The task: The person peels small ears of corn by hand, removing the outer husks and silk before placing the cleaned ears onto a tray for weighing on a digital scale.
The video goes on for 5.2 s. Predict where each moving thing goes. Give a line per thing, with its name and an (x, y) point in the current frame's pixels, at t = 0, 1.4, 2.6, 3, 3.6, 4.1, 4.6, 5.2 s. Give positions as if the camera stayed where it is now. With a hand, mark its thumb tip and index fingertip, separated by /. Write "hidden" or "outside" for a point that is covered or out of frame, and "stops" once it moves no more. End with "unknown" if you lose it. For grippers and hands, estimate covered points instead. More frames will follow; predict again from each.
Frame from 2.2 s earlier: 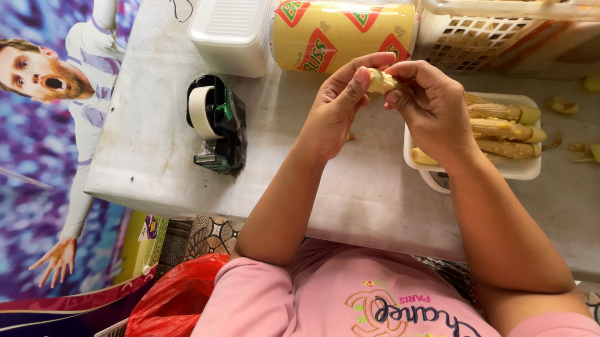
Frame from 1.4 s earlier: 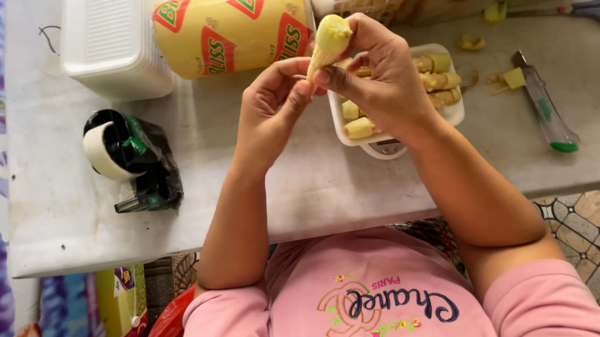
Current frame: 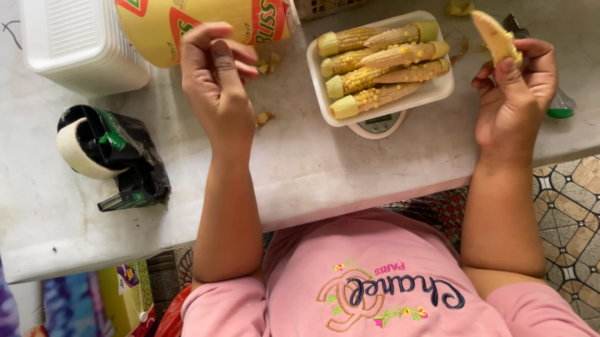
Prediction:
left hand: (222, 44)/(231, 37) (414, 6)/(393, 0) (220, 51)/(208, 66) (304, 36)/(298, 46) (342, 92)/(340, 101) (356, 96)/(355, 108) (365, 105)/(360, 113) (352, 109)/(347, 119)
right hand: (503, 56)/(517, 48) (454, 81)/(463, 71) (511, 73)/(537, 54) (511, 75)/(535, 58) unknown

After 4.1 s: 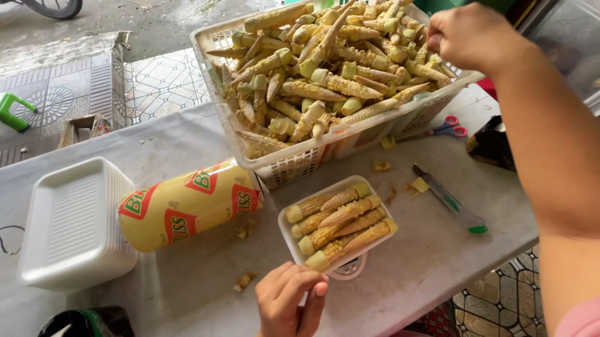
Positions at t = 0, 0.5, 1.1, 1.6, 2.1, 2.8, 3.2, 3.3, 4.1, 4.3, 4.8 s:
slender pale baby corn ear: hidden hidden hidden hidden outside (248, 239) (229, 248) (223, 251) (237, 229) (215, 235) (199, 245)
left hand: (323, 282)/(324, 284) (331, 286)/(329, 285) (322, 288)/(320, 289) (322, 285)/(320, 286) (323, 292)/(320, 292) (242, 258)/(262, 223) (223, 258)/(232, 248) (217, 261)/(226, 247) (237, 247)/(242, 237) (218, 252)/(219, 240) (194, 256)/(201, 250)
right hand: (443, 43)/(434, 48) (434, 38)/(428, 38) (424, 28)/(423, 26) (427, 22)/(421, 17) outside (275, 247)/(269, 237) (252, 249)/(237, 218) (235, 235)/(219, 205) (239, 202)/(245, 207) (243, 198)/(249, 208) (231, 223)/(216, 204)

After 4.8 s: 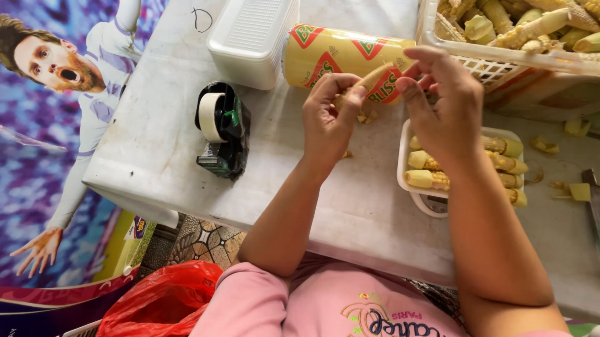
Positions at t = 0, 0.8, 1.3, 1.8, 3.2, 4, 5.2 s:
slender pale baby corn ear: (367, 83) (386, 104) (387, 92) (394, 91) (389, 100) (395, 91) (365, 78)
left hand: (358, 89)/(363, 90) (388, 105)/(389, 93) (382, 99)/(384, 87) (390, 100)/(394, 93) (389, 106)/(390, 98) (381, 96)/(394, 100) (357, 84)/(370, 86)
right hand: (401, 84)/(402, 56) (422, 87)/(420, 94) (566, 120)/(561, 113) (540, 83)/(558, 63) (423, 82)/(426, 86) (555, 36)/(540, 48) (415, 79)/(435, 108)

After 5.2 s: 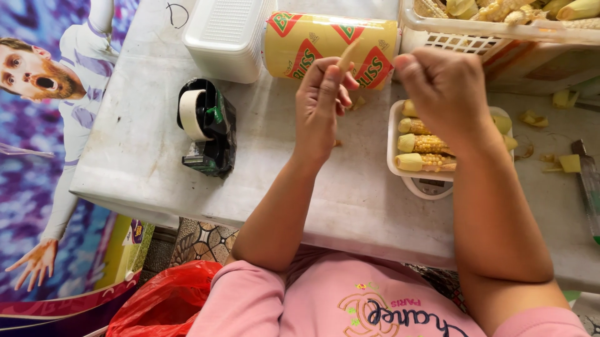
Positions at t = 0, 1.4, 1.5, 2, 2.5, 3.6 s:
slender pale baby corn ear: (344, 64) (365, 76) (366, 77) (369, 80) stops
left hand: (337, 70)/(350, 71) (366, 85)/(361, 75) (366, 85)/(361, 76) (371, 87)/(364, 77) (370, 87)/(360, 77) (365, 86)/(368, 80)
right hand: (397, 61)/(420, 90) (407, 48)/(407, 60) (420, 43)/(415, 52) (416, 48)/(410, 56) (402, 51)/(403, 62) (408, 46)/(409, 47)

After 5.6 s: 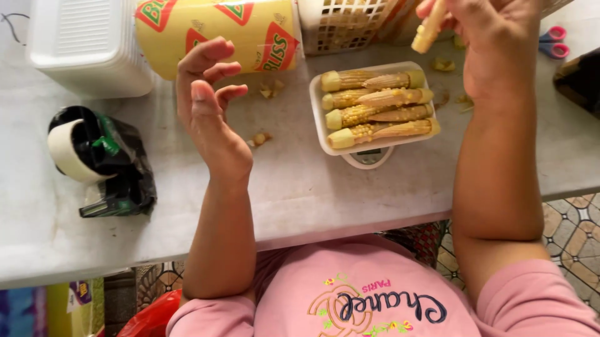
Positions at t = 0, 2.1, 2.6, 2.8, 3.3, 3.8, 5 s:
slender pale baby corn ear: (431, 22) (385, 72) stops
left hand: (197, 84)/(222, 52) (245, 65)/(259, 74) (249, 64)/(262, 73) (259, 75)/(272, 85) (274, 87)/(287, 96) (264, 93)/(278, 100) outside

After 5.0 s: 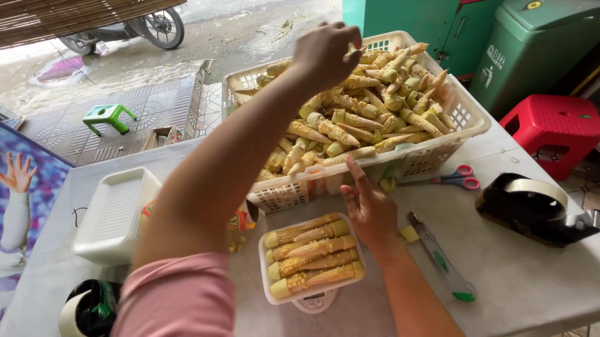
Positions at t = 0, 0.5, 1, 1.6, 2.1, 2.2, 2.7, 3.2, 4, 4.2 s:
short baby corn ear with thick pale base: hidden hidden hidden (316, 7) (204, 192) (199, 211) (186, 239) (183, 253) (190, 243) (187, 247)
left hand: (357, 51)/(358, 50) (368, 59)/(367, 54) (359, 58)/(363, 55) outside (186, 201)/(183, 193) (182, 218)/(174, 211) (169, 252)/(161, 236) (157, 261)/(169, 262) (182, 255)/(173, 254) (182, 259)/(172, 260)
right hand: (343, 188)/(349, 160) (347, 186)/(353, 158) (345, 186)/(350, 156) (348, 184)/(352, 156) (341, 184)/(345, 165) (308, 196)/(310, 183) (208, 241)/(207, 220) (208, 251)/(205, 238) (217, 232)/(213, 225) (204, 246)/(201, 225)

